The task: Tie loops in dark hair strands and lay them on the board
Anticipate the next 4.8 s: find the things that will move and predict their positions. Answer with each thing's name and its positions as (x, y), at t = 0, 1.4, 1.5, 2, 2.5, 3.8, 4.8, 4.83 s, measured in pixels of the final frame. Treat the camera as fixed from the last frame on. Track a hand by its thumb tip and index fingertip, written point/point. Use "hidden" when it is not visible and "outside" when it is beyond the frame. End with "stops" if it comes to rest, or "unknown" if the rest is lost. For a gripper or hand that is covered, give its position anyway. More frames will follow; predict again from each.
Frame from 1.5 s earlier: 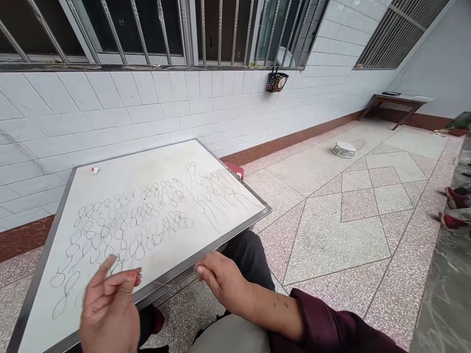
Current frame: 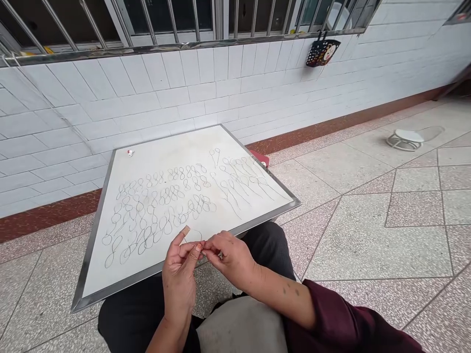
dark hair strand: (200, 238) (206, 248) (207, 249) (208, 255) (210, 257) (213, 260) stops
left hand: (197, 244)/(187, 227) (207, 252)/(194, 228) (206, 252)/(195, 229) (205, 253)/(197, 231) (206, 254)/(198, 231) (212, 257)/(202, 233) stops
right hand: (206, 251)/(206, 253) (212, 242)/(208, 244) (212, 242)/(210, 244) (214, 245)/(210, 247) (216, 243)/(213, 251) (216, 239)/(209, 247) stops

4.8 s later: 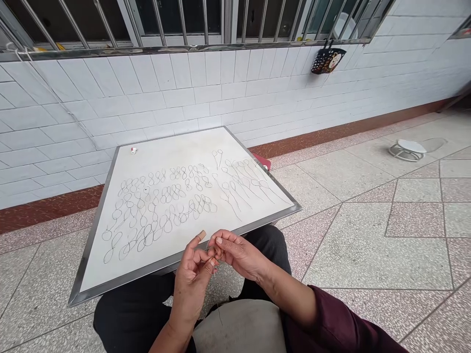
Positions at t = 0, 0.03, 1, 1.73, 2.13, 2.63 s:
dark hair strand: (214, 259) (214, 259) (215, 258) (196, 247) (198, 246) (205, 241)
left hand: (214, 256)/(204, 232) (214, 255)/(204, 232) (216, 257)/(210, 235) (191, 243)/(182, 230) (192, 243)/(185, 229) (198, 240)/(189, 226)
right hand: (216, 239)/(211, 245) (216, 238)/(211, 244) (222, 237)/(221, 238) (202, 265)/(205, 270) (205, 262)/(204, 267) (210, 252)/(209, 256)

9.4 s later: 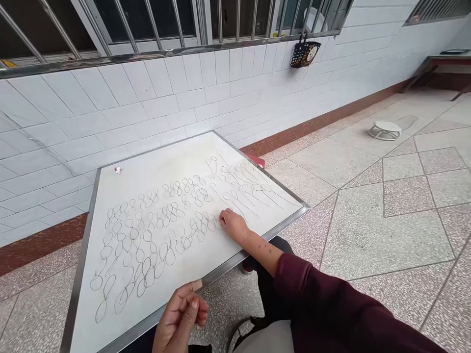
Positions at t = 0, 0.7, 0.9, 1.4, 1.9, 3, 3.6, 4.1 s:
dark hair strand: (221, 220) (223, 223) (223, 243) (230, 273) (226, 296) (229, 292) (228, 296) (226, 299)
left hand: (194, 296)/(197, 285) (209, 248)/(202, 238) (215, 253)/(208, 241) (224, 282)/(215, 264) (220, 305)/(217, 282) (222, 302)/(212, 281) (220, 303)/(212, 284) (226, 303)/(216, 284)
right hand: (223, 220)/(221, 222) (230, 223)/(226, 222) (229, 246)/(224, 243) (238, 277)/(233, 275) (239, 296)/(232, 299) (237, 297)/(231, 287) (237, 301)/(232, 292) (231, 303)/(228, 293)

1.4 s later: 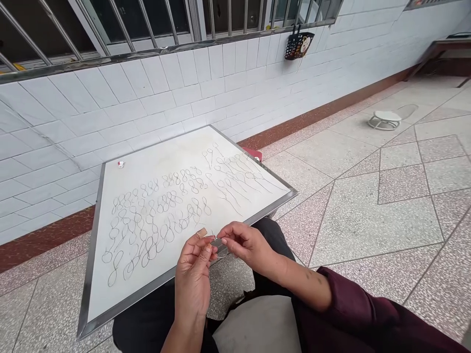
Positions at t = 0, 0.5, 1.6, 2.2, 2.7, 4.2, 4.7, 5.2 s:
dark hair strand: (216, 238) (211, 253) (214, 252) (213, 255) (212, 257) (228, 280) stops
left hand: (209, 243)/(204, 232) (204, 256)/(204, 244) (207, 256)/(201, 245) (205, 257)/(201, 247) (211, 258)/(205, 248) (223, 300)/(226, 266) (222, 300)/(226, 269) (223, 297)/(225, 260)
right hand: (222, 241)/(218, 240) (221, 253)/(215, 255) (220, 256)/(216, 248) (220, 259)/(216, 252) (215, 259)/(214, 254) (243, 263)/(234, 270) (248, 263)/(239, 271) (246, 271)/(236, 268)

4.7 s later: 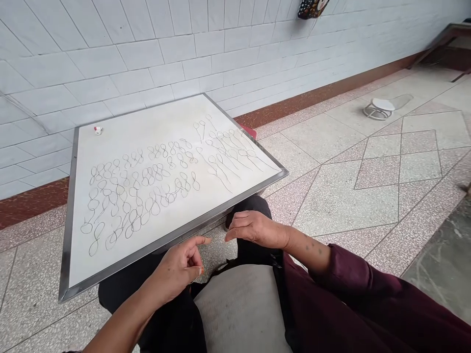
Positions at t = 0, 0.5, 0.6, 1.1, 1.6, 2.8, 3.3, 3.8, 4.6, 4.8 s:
dark hair strand: (216, 253) (215, 252) (212, 252) (213, 267) (214, 265) (202, 225) (204, 223) (202, 219) (199, 224) (199, 225)
left hand: (206, 270)/(212, 242) (207, 267)/(211, 234) (211, 265)/(211, 228) (215, 274)/(219, 236) (213, 274)/(222, 243) (198, 226)/(193, 216) (200, 219)/(193, 209) (195, 214)/(187, 203) (189, 214)/(182, 205) (190, 214)/(184, 207)
right hand: (234, 237)/(224, 244) (231, 244)/(222, 241) (224, 252)/(215, 244) (219, 267)/(217, 270) (222, 262)/(218, 266) (210, 229)/(205, 227) (210, 224)/(204, 223) (208, 222)/(203, 219) (211, 232)/(207, 228) (212, 232)/(205, 231)

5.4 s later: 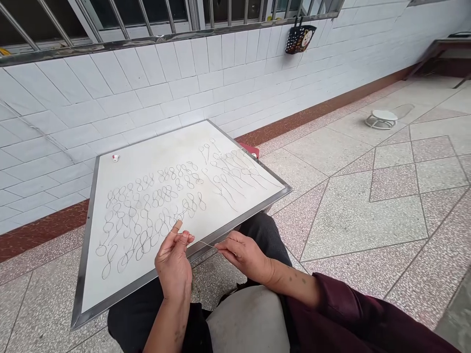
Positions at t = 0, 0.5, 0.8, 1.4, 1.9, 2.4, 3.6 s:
dark hair strand: (204, 243) (207, 245) (207, 249) (215, 240) (216, 241) (215, 240) (216, 244)
left hand: (188, 231)/(181, 225) (191, 231)/(181, 223) (191, 231)/(185, 225) (199, 229)/(192, 217) (205, 229)/(201, 220) (204, 228)/(199, 222) (207, 235)/(202, 223)
right hand: (220, 251)/(217, 249) (225, 254)/(221, 255) (226, 259)/(219, 260) (229, 249)/(224, 248) (227, 248)/(224, 247) (222, 242)/(221, 245) (223, 255)/(221, 247)

